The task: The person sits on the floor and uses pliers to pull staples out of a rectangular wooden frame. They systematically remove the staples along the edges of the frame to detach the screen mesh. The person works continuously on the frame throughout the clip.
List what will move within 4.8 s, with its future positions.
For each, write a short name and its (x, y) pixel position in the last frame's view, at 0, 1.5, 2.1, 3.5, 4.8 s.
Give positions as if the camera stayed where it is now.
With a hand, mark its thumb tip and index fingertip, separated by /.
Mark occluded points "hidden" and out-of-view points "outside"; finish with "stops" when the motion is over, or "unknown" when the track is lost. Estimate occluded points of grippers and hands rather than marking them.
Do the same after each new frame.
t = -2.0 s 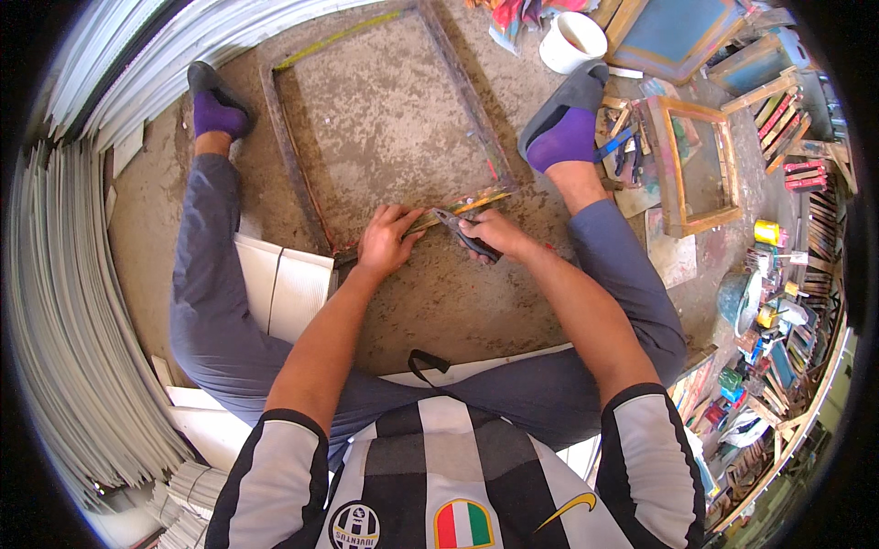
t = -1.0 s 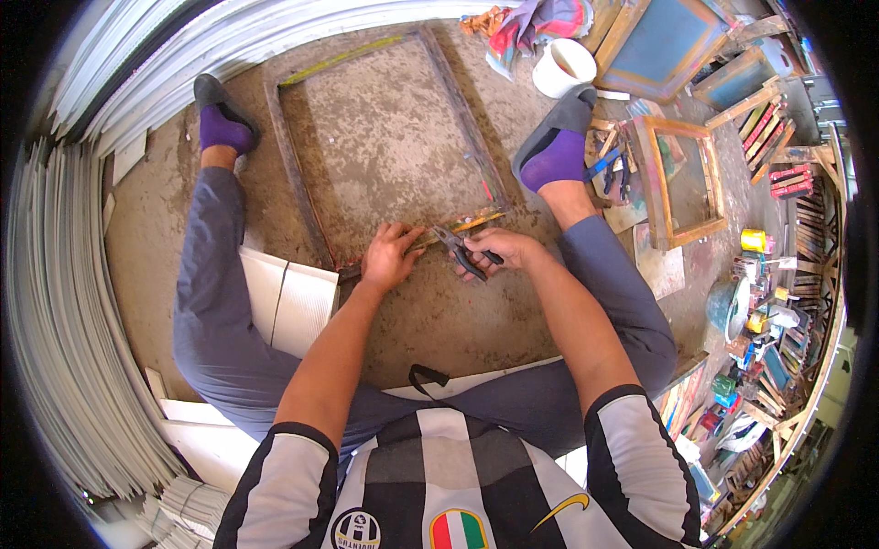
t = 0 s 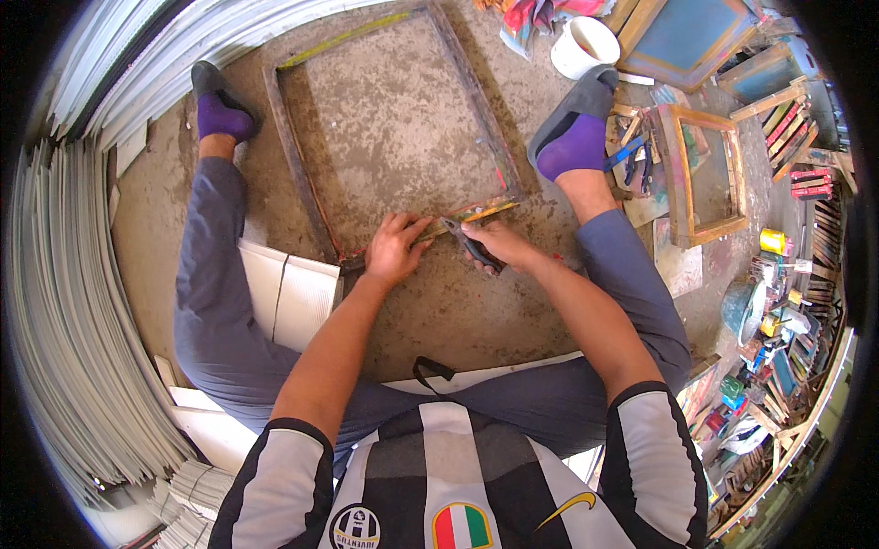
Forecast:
black-handled pliers: (470, 243) (450, 245) stops
left hand: (425, 242)/(430, 219) (426, 239)/(431, 215) (427, 240)/(432, 215) (427, 227)/(421, 220) (428, 225)/(421, 220)
right hand: (465, 225)/(472, 256) (454, 237)/(441, 251) (450, 234)/(436, 255) (452, 236)/(426, 241) (451, 245)/(433, 245)

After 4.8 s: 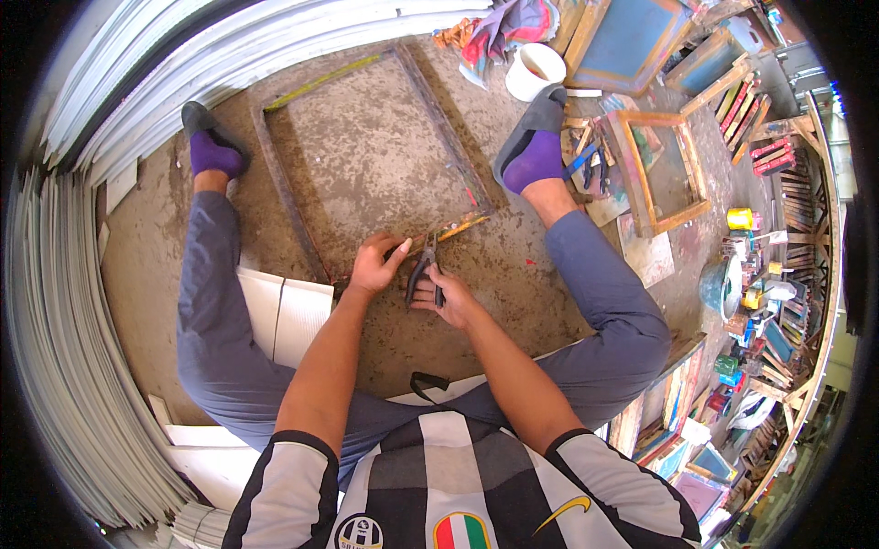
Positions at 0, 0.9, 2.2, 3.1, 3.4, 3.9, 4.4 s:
black-handled pliers: (427, 265) (449, 261) (433, 254) (448, 259) (443, 255) (441, 257) (435, 257)
left hand: (410, 245)/(403, 243) (428, 265)/(435, 239) (404, 230)/(398, 216) (405, 229)/(398, 222) stops
right hand: (432, 263)/(415, 267) (454, 261)/(437, 259) (438, 250)/(418, 261) (455, 258)/(436, 258) (450, 252)/(428, 256) (451, 246)/(422, 265) (447, 244)/(424, 267)

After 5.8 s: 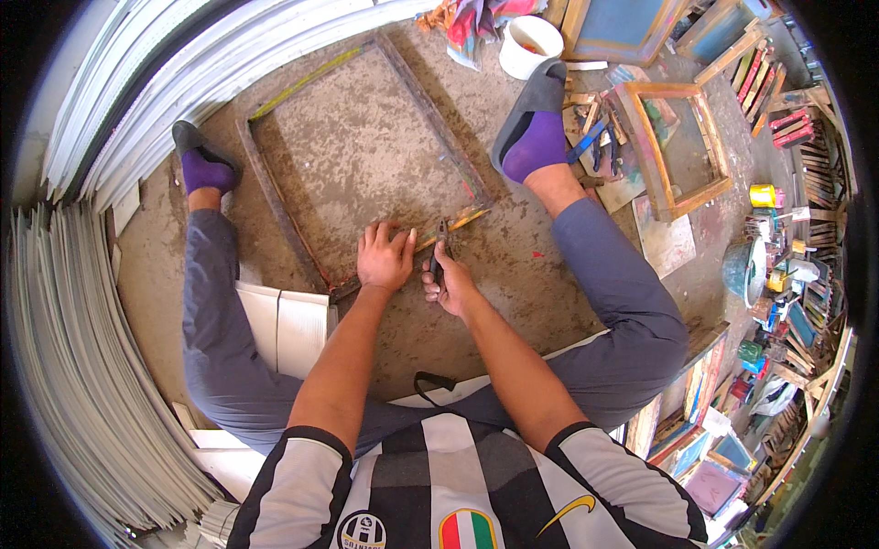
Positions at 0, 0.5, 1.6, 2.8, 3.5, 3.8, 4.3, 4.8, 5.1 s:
dark rectangular wooden frame with yellow edges: (361, 158) (361, 159) (372, 146) stops
left hand: (411, 235)/(405, 237) (415, 238)/(406, 234) (425, 255)/(418, 215) (425, 237)/(427, 224) (420, 222)/(423, 227) (403, 226)/(402, 220) (404, 230)/(397, 225) stops
right hand: (441, 240)/(426, 268) (447, 235)/(427, 264) (460, 251)/(448, 255) (450, 253)/(444, 263) (443, 252)/(437, 265) (441, 257)/(434, 267) (443, 244)/(426, 255) (450, 235)/(438, 254) (445, 237)/(429, 257)

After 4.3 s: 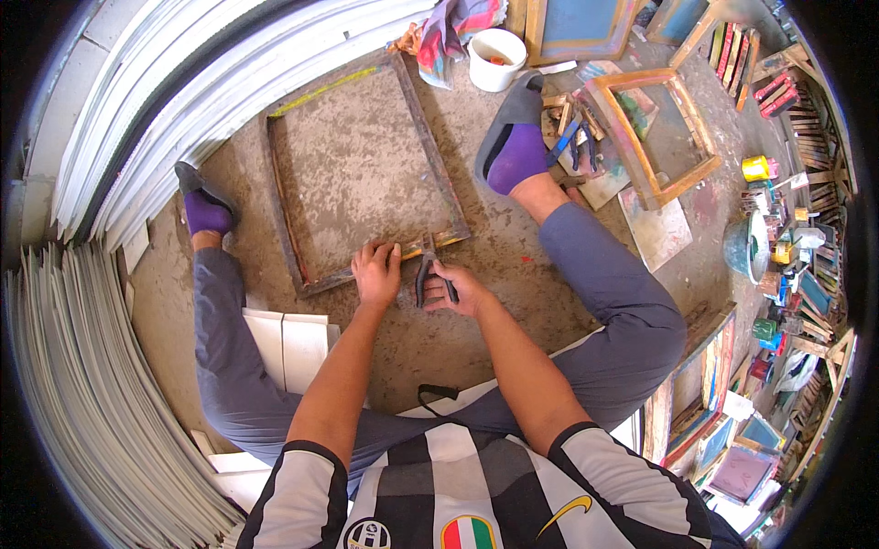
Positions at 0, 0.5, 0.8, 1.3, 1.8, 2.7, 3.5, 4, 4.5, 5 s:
black-handled pliers: (429, 266) (437, 265) (435, 268) (437, 256) (438, 288) (431, 281) (433, 286) (416, 303) (414, 293) (414, 292)
dark rectangular wooden frame with yellow edges: (361, 169) (360, 170) (360, 171) (359, 171) (342, 175) (343, 174) (342, 174) (338, 190) stops
left hand: (396, 250)/(390, 246) (396, 251)/(390, 247) (400, 252)/(393, 245) (408, 257)/(396, 243) (381, 268)/(367, 250) (409, 255)/(394, 241) (388, 277)/(389, 251) (381, 295)/(385, 266) stops
right hand: (434, 259)/(420, 272) (440, 250)/(431, 269) (435, 252)/(422, 273) (445, 234)/(429, 251) (434, 287)/(429, 292) (429, 282)/(428, 290) (433, 287)/(430, 292) (415, 299)/(413, 301) (414, 290)/(412, 292) (413, 292)/(410, 302)

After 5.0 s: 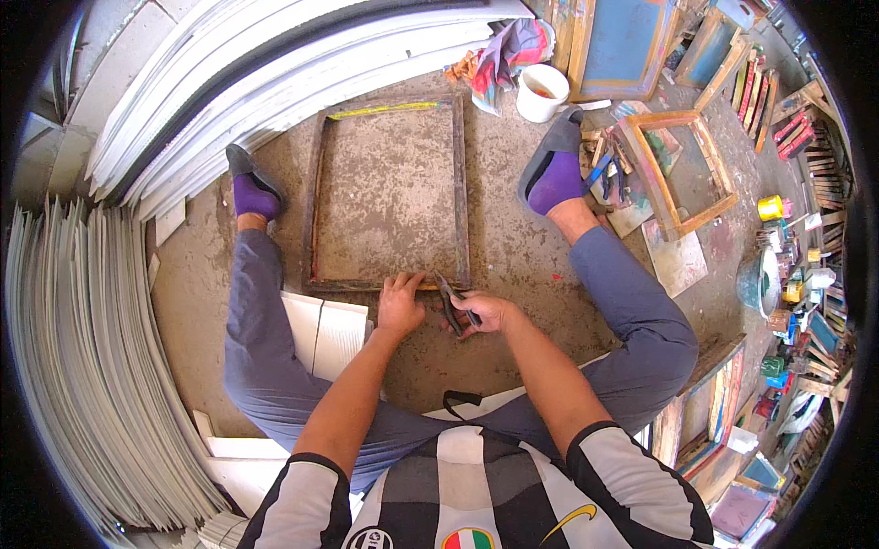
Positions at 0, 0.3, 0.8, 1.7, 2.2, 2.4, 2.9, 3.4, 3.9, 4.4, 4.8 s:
black-handled pliers: (449, 299) (450, 302) (452, 303) (472, 267) (473, 304) (473, 310) (463, 309) (465, 310) (467, 309) (460, 309) (470, 301)
left hand: (416, 303)/(421, 274) (410, 297)/(417, 275) (401, 260)/(398, 244) (415, 261)/(411, 246) (445, 282)/(442, 272) (451, 271)/(442, 267) (442, 278)/(434, 275) (450, 269)/(436, 271) (453, 242)/(428, 261) (422, 265)/(412, 277) (422, 265)/(414, 277)
right hand: (449, 299)/(444, 309) (453, 292)/(446, 307) (454, 291)/(450, 312) (464, 263)/(470, 282) (474, 300)/(471, 308) (474, 300)/(471, 311) (462, 303)/(460, 315) (464, 303)/(461, 315) (463, 305)/(462, 315) (464, 305)/(463, 311) (470, 290)/(471, 307)

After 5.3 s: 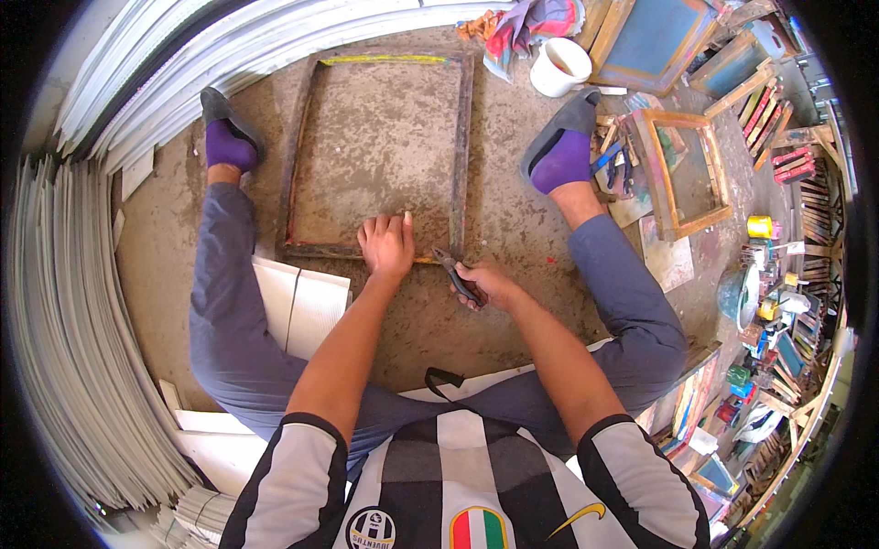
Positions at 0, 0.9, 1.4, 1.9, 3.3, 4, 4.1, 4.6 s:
black-handled pliers: (457, 276) (449, 279) (450, 274) (446, 273) (464, 274) (472, 286) (477, 293) (444, 280)
right hand: (456, 264)/(455, 289) (458, 274)/(453, 286) (458, 257)/(441, 279) (455, 259)/(442, 286) (467, 268)/(465, 285) (472, 278)/(476, 299) (479, 284)/(477, 304) (453, 280)/(436, 281)

